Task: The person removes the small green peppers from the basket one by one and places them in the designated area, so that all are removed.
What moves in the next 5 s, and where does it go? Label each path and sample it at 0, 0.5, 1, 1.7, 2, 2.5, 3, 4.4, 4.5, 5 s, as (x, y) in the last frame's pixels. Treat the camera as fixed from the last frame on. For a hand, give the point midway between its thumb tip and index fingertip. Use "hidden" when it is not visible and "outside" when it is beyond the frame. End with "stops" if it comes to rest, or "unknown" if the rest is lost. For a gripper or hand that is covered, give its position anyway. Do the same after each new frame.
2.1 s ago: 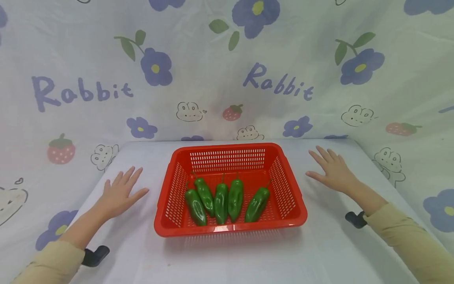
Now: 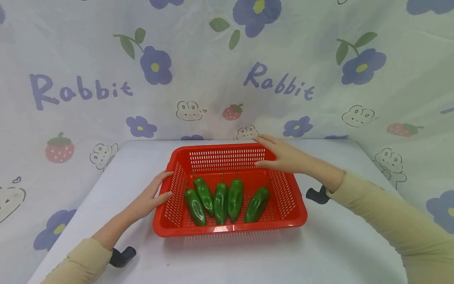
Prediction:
small green pepper: (195, 207) (195, 207) (195, 207) (195, 207) (195, 207) (195, 207) (195, 207) (201, 201) (204, 199) (217, 196)
right hand: (247, 152) (228, 152) (216, 155) (196, 174) (189, 185) (181, 196) (180, 198) (187, 191) (190, 190) (203, 183)

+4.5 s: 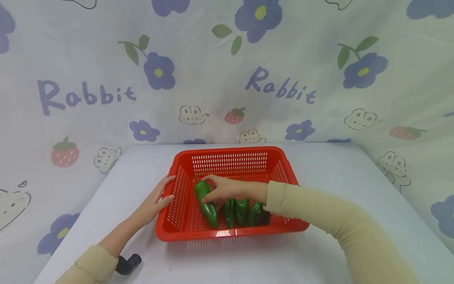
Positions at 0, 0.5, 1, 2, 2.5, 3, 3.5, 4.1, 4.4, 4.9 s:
small green pepper: (206, 204) (219, 200) (236, 189) (272, 165) (290, 151) (299, 147) (304, 149) (304, 158) (304, 160) (303, 165)
right hand: (193, 194) (206, 187) (223, 175) (266, 150) (284, 136) (295, 133) (300, 137) (300, 148) (300, 152) (299, 157)

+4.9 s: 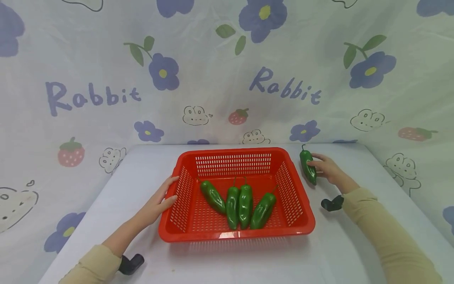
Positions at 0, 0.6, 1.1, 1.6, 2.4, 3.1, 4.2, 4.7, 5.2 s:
right hand: (304, 159) (305, 164) (307, 164) (311, 162) (312, 147) (299, 134) (257, 140) (236, 153) (222, 168)

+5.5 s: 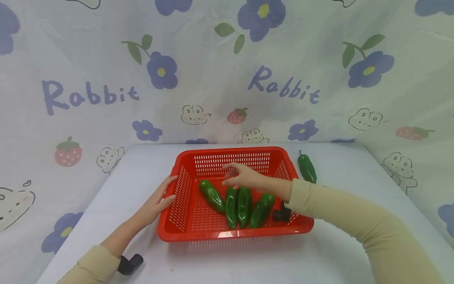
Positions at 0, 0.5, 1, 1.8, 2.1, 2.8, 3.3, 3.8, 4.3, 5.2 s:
small green pepper: (212, 196) (212, 196) (212, 196) (211, 199) (210, 199) (207, 197) (206, 187) (210, 179) (217, 177) (248, 172)
right hand: (214, 177) (203, 187) (196, 189) (195, 192) (193, 193) (191, 190) (193, 178) (198, 169) (205, 166) (238, 160)

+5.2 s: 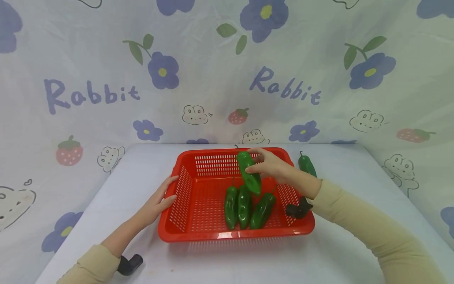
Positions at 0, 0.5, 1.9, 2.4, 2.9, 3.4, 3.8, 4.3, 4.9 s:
small green pepper: (249, 173) (264, 171) (304, 154) (314, 153) (321, 154) (322, 158) (323, 161) (322, 165) (322, 170)
right hand: (239, 161) (255, 159) (299, 141) (309, 140) (315, 143) (317, 148) (318, 151) (319, 156) (318, 162)

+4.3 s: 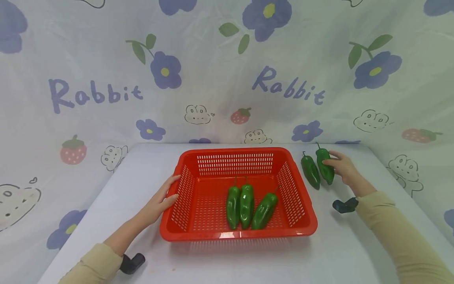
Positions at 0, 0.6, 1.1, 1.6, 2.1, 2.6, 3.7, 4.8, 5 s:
right hand: (322, 156) (321, 162) (319, 163) (319, 163) (321, 163) (322, 160) (304, 141) (257, 145) (248, 152)

